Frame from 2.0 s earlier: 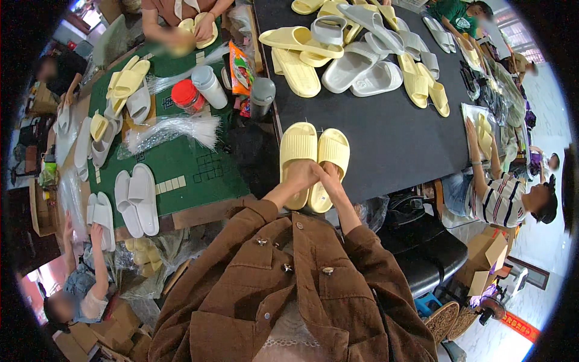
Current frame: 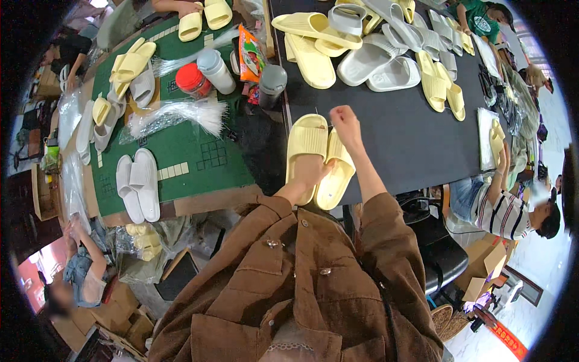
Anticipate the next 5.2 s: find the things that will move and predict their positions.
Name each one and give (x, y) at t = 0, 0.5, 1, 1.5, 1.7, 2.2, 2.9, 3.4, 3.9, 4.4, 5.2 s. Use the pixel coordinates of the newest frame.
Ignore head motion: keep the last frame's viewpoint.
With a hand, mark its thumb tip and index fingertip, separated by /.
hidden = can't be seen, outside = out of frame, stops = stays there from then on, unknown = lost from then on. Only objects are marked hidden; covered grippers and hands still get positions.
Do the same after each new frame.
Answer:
pair of yellow slippers: (497, 143) (497, 143) (497, 143) (497, 143) (497, 143) (497, 143) (497, 143) (497, 143) (497, 143) (497, 143) (407, 143)
left hand: (336, 163)/(316, 171) (331, 167)/(312, 171) (315, 185)/(312, 164) (304, 176)/(305, 163) (310, 142)/(313, 134) (326, 135)/(326, 131) (327, 132)/(327, 129) (326, 132)/(327, 129) (326, 132)/(326, 128) (322, 135)/(323, 129) (325, 181)/(331, 161)
right hand: (330, 112)/(334, 112) (330, 109)/(329, 112) (353, 119)/(347, 123) (346, 125)/(340, 123) (334, 133)/(328, 132) (340, 135)/(336, 128) (340, 133)/(335, 125) (334, 131)/(330, 122) (338, 130)/(334, 122) (388, 128)/(379, 119) (411, 141)/(416, 142)

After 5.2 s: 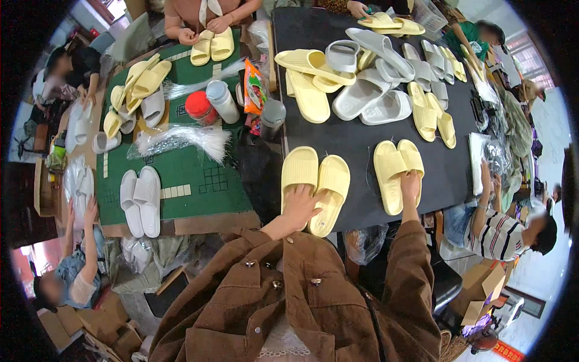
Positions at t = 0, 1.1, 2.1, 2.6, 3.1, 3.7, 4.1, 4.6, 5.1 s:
pair of yellow slippers: (315, 187) (182, 205) (143, 197) stops
pair of yellow slippers: (398, 174) (342, 199) (336, 195) (329, 192) (331, 189) (310, 190) (310, 187) stops
light gray slipper: (386, 108) (386, 108) (386, 108) (386, 108) (388, 109) (381, 152) (376, 142) (396, 152) (383, 205)
light gray slipper: (359, 95) (359, 95) (359, 95) (359, 95) (359, 95) (359, 95) (359, 95) (371, 136) (361, 188)
left hand: (319, 210)/(325, 191) (205, 205)/(203, 204) (153, 199)/(143, 193) (289, 206)/(299, 195) (330, 212)/(337, 195) (308, 206)/(311, 192) stops
right hand: (403, 172)/(407, 173) (348, 196)/(358, 204) (337, 193)/(346, 201) (364, 186)/(361, 182) (363, 128)/(369, 117) (371, 182)/(375, 175) (359, 122)/(379, 128) (382, 136)/(390, 141) (368, 197)/(378, 201)

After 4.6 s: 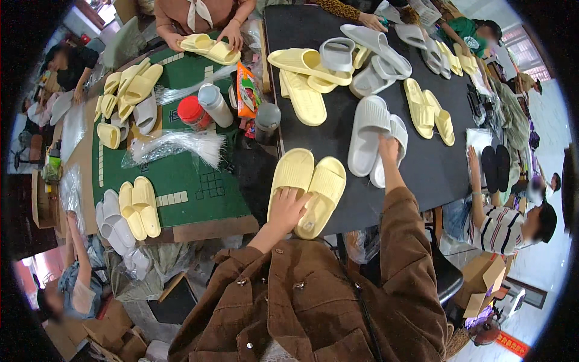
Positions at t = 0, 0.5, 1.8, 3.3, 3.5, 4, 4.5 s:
pair of yellow slippers: (307, 192) (302, 192) (163, 203) stops
light gray slipper: (393, 149) (382, 204) (334, 189) (334, 207) (334, 207) (334, 207) (337, 200)
light gray slipper: (367, 135) (359, 189) (298, 181) (302, 194) (302, 194) (302, 194) (303, 183)
thin clear plastic tie: hidden hidden hidden (371, 222) (376, 221) (355, 228) hidden
left hand: (304, 209)/(309, 194) (305, 209)/(310, 191) (168, 201)/(162, 196) (307, 225)/(315, 225) (301, 241)/(306, 246) (278, 215)/(292, 212) (317, 207)/(303, 179)
right hand: (378, 133)/(386, 139) (366, 196)/(376, 200) (316, 188)/(324, 192) (394, 210)/(387, 202) (387, 214)/(381, 207) (357, 222)/(359, 215) (330, 201)/(329, 194)

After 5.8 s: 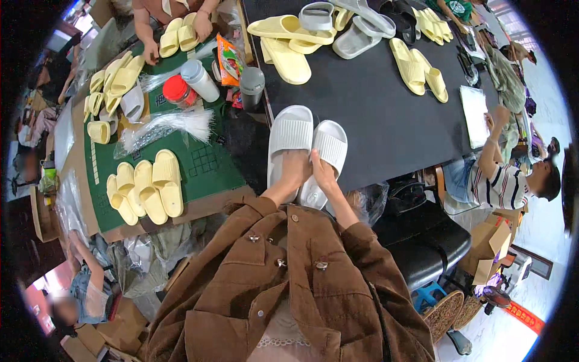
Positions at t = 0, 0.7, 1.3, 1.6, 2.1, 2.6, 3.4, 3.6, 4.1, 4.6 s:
left hand: (314, 163)/(305, 158) (313, 161)/(304, 160) (318, 162)/(307, 157) (318, 162)/(308, 156) (317, 162)/(306, 156) (306, 174)/(298, 159) (315, 129)/(313, 125) (311, 126)/(313, 124) (310, 127)/(312, 127) (314, 130)/(315, 129)
right hand: (315, 150)/(309, 161) (336, 148)/(334, 143) (326, 124)/(325, 121) (329, 119)/(330, 116) (310, 114)/(314, 113) (326, 111)/(324, 113) (322, 127)/(322, 126) (321, 133)/(323, 123) (319, 131)/(319, 128) (318, 134)/(320, 129)

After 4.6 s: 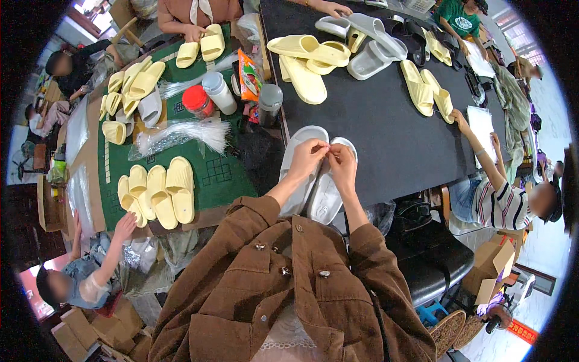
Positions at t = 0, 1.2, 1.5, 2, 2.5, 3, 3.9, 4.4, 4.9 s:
light gray slipper: (332, 181) (334, 180) (336, 179) (335, 178) (335, 177) (332, 177) (228, 188) (190, 186) (161, 198)
light gray slipper: (302, 170) (302, 169) (306, 165) (303, 164) (303, 164) (292, 169) (195, 200) (160, 194) (133, 200)
pair of yellow slippers: (427, 91) (427, 91) (427, 91) (401, 127) (404, 142) (409, 145) (359, 153) (359, 156) (341, 171)
left hand: (327, 148)/(327, 147) (328, 154)/(327, 139) (322, 180)/(325, 164) (311, 207)/(323, 187) (312, 205)/(322, 184) (323, 191)/(321, 175) (225, 196)/(218, 193) (186, 193)/(179, 187) (158, 203)/(151, 198)
right hand: (330, 152)/(332, 147) (396, 140)/(390, 141) (460, 145)/(468, 141) (402, 137)/(401, 119) (409, 159)/(411, 147) (407, 159)/(416, 150) (377, 151)/(372, 150) (369, 164)/(374, 151) (349, 169)/(356, 167)

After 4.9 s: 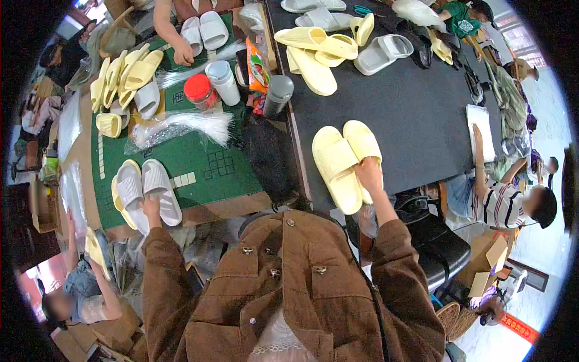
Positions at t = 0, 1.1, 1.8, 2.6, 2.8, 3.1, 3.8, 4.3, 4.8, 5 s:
pair of yellow slippers: (348, 165) (339, 152) (334, 162) (331, 160) (330, 161) (330, 163) (330, 162) (336, 151) (329, 170) (329, 170)
bag of white plastic ties: (181, 127) (181, 127) (181, 127) (181, 127) (181, 127) (181, 127) (189, 140) (298, 171) (323, 133) (316, 121)
left hand: (157, 197)/(149, 192) (343, 174)/(345, 157) (316, 165)/(323, 165) (316, 180)/(309, 184) (271, 153)/(265, 155) (201, 128)/(200, 112) (213, 139)/(213, 128) (332, 171)/(336, 162) (323, 166)/(332, 143) (305, 158)/(308, 137)
right hand: (356, 163)/(362, 162) (473, 179)/(472, 170) (345, 184)/(341, 183) (341, 179)/(341, 172) (341, 178)/(340, 171) (343, 177)/(341, 172) (344, 172)/(340, 169) (335, 167)/(331, 157) (345, 122)/(341, 126) (337, 111)/(333, 113)

